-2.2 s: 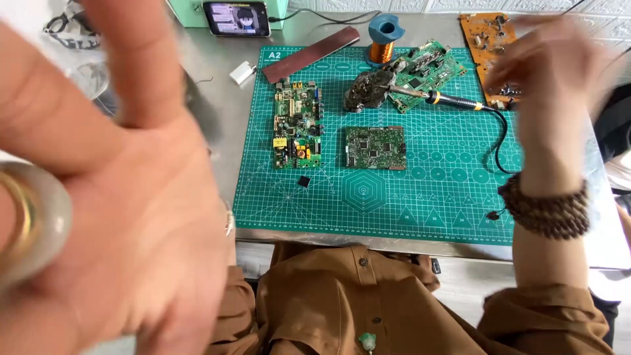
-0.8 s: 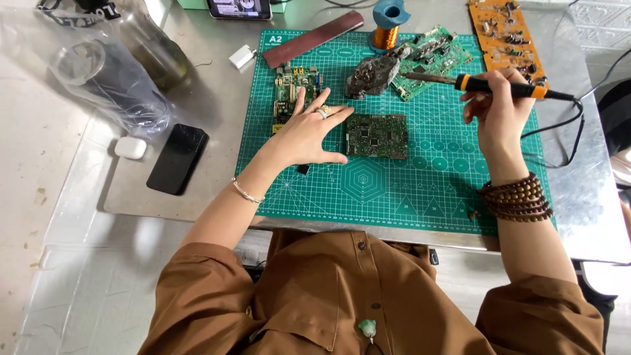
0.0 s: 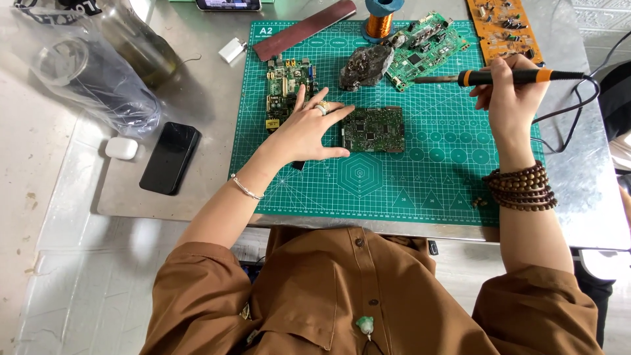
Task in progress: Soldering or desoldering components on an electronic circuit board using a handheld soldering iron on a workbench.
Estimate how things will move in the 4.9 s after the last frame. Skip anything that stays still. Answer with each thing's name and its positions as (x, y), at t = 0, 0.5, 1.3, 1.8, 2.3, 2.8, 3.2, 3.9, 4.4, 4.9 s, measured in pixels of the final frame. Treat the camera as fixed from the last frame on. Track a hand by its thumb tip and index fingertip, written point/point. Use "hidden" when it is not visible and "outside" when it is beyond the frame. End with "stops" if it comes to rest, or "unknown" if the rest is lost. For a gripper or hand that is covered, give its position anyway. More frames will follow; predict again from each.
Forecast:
black and orange soldering iron: (481, 78) (472, 88) (456, 98) (455, 98) (453, 97) (452, 100) (443, 127) (424, 164) (427, 158) (425, 158)
small dark green circuit board: (373, 129) (368, 119) (368, 119) (369, 119) (369, 118) (368, 119) stops
left hand: (348, 156)/(354, 106) (349, 149)/(346, 99) stops
right hand: (498, 58)/(490, 77) (487, 68)/(489, 93) (462, 79)/(462, 100) (463, 78)/(460, 99) (460, 78)/(457, 99) (457, 84)/(456, 101) (440, 124)/(443, 125) (415, 168)/(426, 159) (421, 161)/(429, 152) (419, 161)/(427, 153)

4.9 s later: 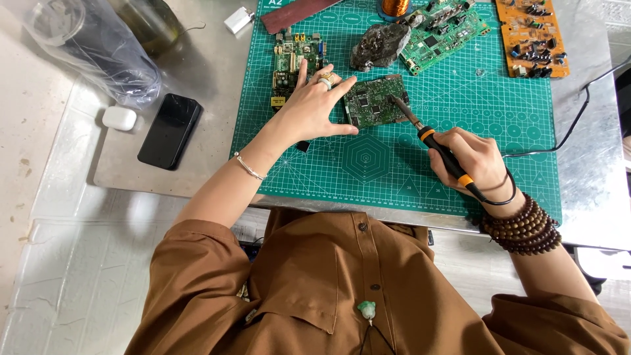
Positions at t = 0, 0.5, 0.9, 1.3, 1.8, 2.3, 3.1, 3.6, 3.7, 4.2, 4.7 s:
right hand: (430, 149)/(439, 141) (429, 151)/(440, 143) (428, 153)/(439, 147) (427, 154)/(436, 145) (427, 153)/(435, 145) (429, 154)/(436, 148) (432, 156)/(438, 151) (435, 156)/(441, 154) (435, 156)/(442, 154) (442, 154)/(448, 152) (434, 147)/(444, 142)

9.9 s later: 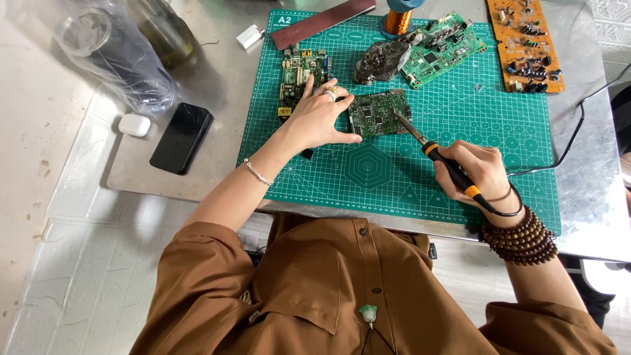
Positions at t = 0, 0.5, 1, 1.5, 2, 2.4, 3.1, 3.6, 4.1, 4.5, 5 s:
black and orange soldering iron: (442, 160) (443, 162) (443, 151) (440, 152) (441, 156) (444, 158) (440, 156) (429, 151) stops
right hand: (437, 162)/(441, 161) (438, 161)/(443, 164) (440, 152)/(442, 149) (435, 156)/(444, 152) (437, 157)/(446, 156) (441, 158)/(448, 159) (438, 155)/(444, 154) (423, 154)/(432, 148) (422, 159)/(432, 153) (426, 160)/(436, 156) (423, 159)/(432, 151)

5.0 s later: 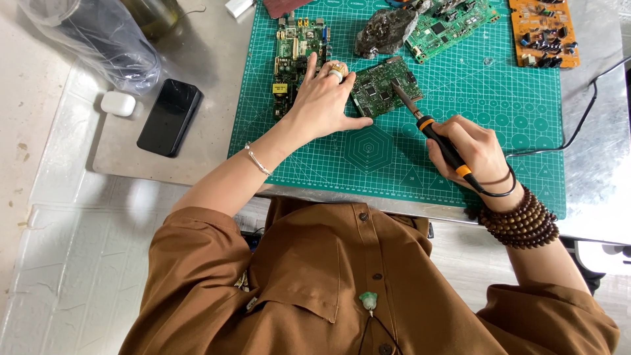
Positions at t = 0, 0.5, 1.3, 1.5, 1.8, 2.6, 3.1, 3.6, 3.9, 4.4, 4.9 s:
left hand: (375, 124)/(351, 73) (376, 124)/(351, 73) (372, 125)/(357, 66) (373, 126)/(358, 64) (373, 125)/(358, 63) (372, 125)/(354, 63) (372, 124)/(356, 61) (373, 125)/(355, 60) (372, 125)/(357, 59) (370, 125)/(360, 65) (370, 125)/(360, 66)

